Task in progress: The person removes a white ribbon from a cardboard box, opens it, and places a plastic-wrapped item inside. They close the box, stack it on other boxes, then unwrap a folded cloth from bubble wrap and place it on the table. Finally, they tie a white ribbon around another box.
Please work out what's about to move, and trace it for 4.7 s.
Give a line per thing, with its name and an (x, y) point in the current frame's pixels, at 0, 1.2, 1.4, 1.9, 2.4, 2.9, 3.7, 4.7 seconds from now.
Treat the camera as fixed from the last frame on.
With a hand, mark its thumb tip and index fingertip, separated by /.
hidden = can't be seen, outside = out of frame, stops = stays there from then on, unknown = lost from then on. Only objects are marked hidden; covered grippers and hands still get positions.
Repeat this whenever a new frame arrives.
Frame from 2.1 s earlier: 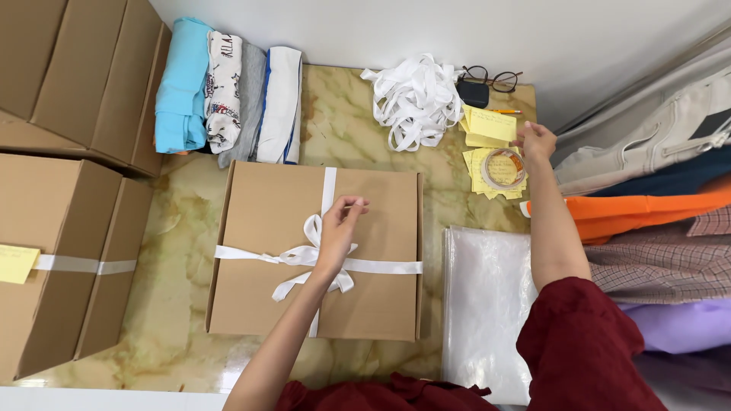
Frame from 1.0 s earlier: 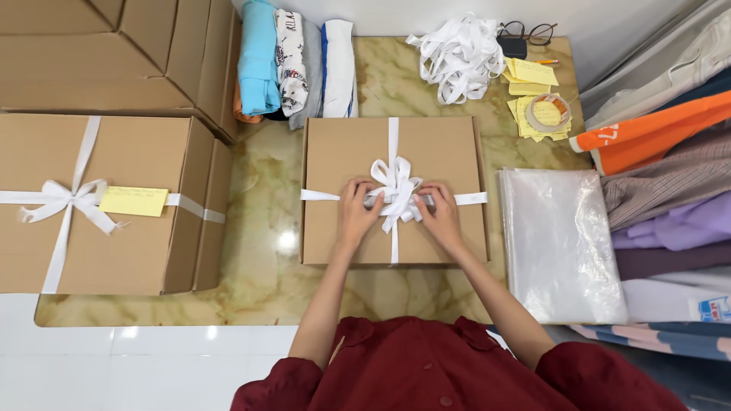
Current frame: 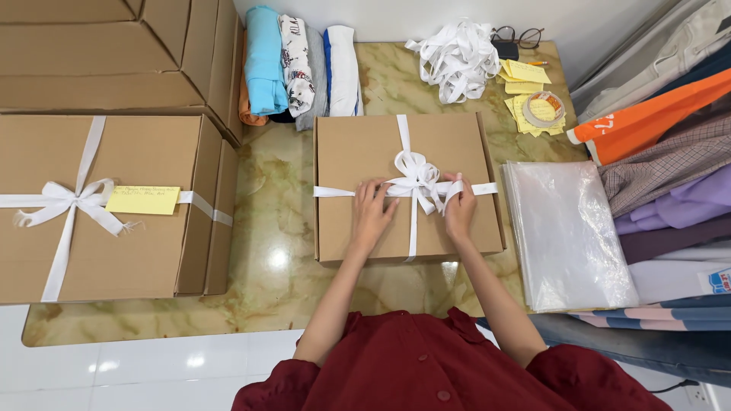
white ribbon: (418, 183) (419, 184) (412, 182) (399, 182) (394, 182) (401, 183) (398, 180) (407, 184)
left hand: (397, 201)/(391, 185) (415, 180)/(411, 176) (395, 179)/(393, 183) (327, 179)/(336, 186) (301, 173)/(300, 163) (374, 190)/(371, 176) (366, 180)/(366, 174) (395, 185)/(393, 184)
right hand: (460, 178)/(443, 176) (480, 174)/(455, 177) (479, 174)/(455, 177) (495, 174)/(467, 171) (522, 179)/(505, 173) (414, 181)/(422, 166) (473, 174)/(468, 178) (433, 183)/(431, 179)

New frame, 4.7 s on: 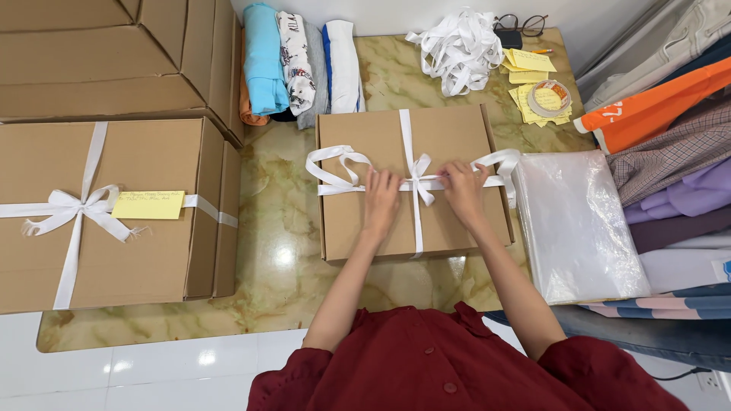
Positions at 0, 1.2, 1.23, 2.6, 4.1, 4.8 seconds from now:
white ribbon: (413, 182) (395, 180) (393, 180) (417, 188) (417, 184) (398, 189)
left hand: (402, 183)/(399, 182) (393, 193)/(392, 190) (384, 190)/(384, 187) (380, 194)/(378, 184) (377, 190)/(374, 192) (331, 183)/(324, 187)
right hand: (439, 179)/(438, 176) (430, 143)/(421, 147) (439, 142)/(430, 145) (593, 154)/(580, 144) (522, 169)/(532, 177) (480, 183)/(489, 176)

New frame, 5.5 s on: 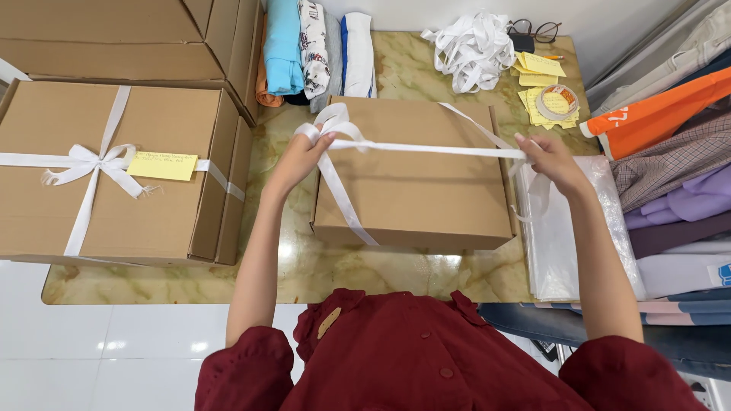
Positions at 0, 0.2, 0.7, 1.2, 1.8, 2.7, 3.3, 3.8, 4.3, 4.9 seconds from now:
white ribbon: (405, 148) (400, 179) (401, 248) (409, 260) (409, 258) (418, 266) (407, 257) (407, 250) (410, 261) (415, 276)
flat brown cardboard box: (411, 169) (411, 169) (411, 169) (411, 169) (411, 169) (411, 169) (411, 169) (411, 169) (408, 179) (393, 192)
left hand: (334, 137)/(327, 132) (326, 168)/(324, 170) (315, 232)/(313, 255) (327, 252)/(319, 252) (331, 251)/(335, 259) (405, 253)/(398, 268) (432, 252)/(422, 258) (413, 262)/(413, 263) (419, 275)/(420, 262) (414, 258)/(419, 263)
right hand: (516, 137)/(523, 155) (506, 168)/(510, 182) (499, 222)/(504, 247) (479, 256)/(483, 253) (473, 262)/(470, 256) (435, 272)/(433, 266) (478, 241)/(491, 236) (499, 213)/(500, 215) (479, 227)/(489, 238) (457, 219)/(456, 232)

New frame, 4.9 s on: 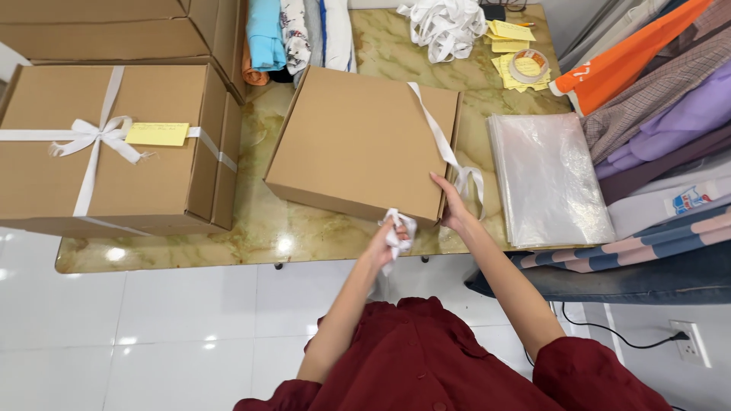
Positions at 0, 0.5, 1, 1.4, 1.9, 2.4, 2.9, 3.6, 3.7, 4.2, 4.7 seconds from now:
white ribbon: (397, 232) (390, 219) (403, 214) (418, 240) (450, 224) (464, 252) (453, 191) (436, 164) (433, 158) (413, 135) (387, 139)
flat brown cardboard box: (365, 143) (354, 129) (355, 128) (359, 128) (364, 135) stops
left hand: (396, 215)/(401, 220) (395, 224)/(381, 225) (403, 214)/(401, 213) (417, 239)/(413, 233) (453, 226)/(461, 217) (469, 248)/(476, 242) (445, 181)/(443, 177) (433, 147)/(435, 145) (429, 142)/(435, 138) (401, 138)/(410, 137) (391, 127)/(390, 129)
right hand: (425, 164)/(431, 185) (449, 135)/(439, 166) (450, 135)/(437, 166) (444, 137)/(440, 163) (453, 177)/(431, 193) (458, 199)/(455, 195) (509, 158)/(518, 147) (458, 171)/(471, 166) (464, 166)/(466, 166) (403, 146)/(391, 137) (434, 142)/(434, 136)

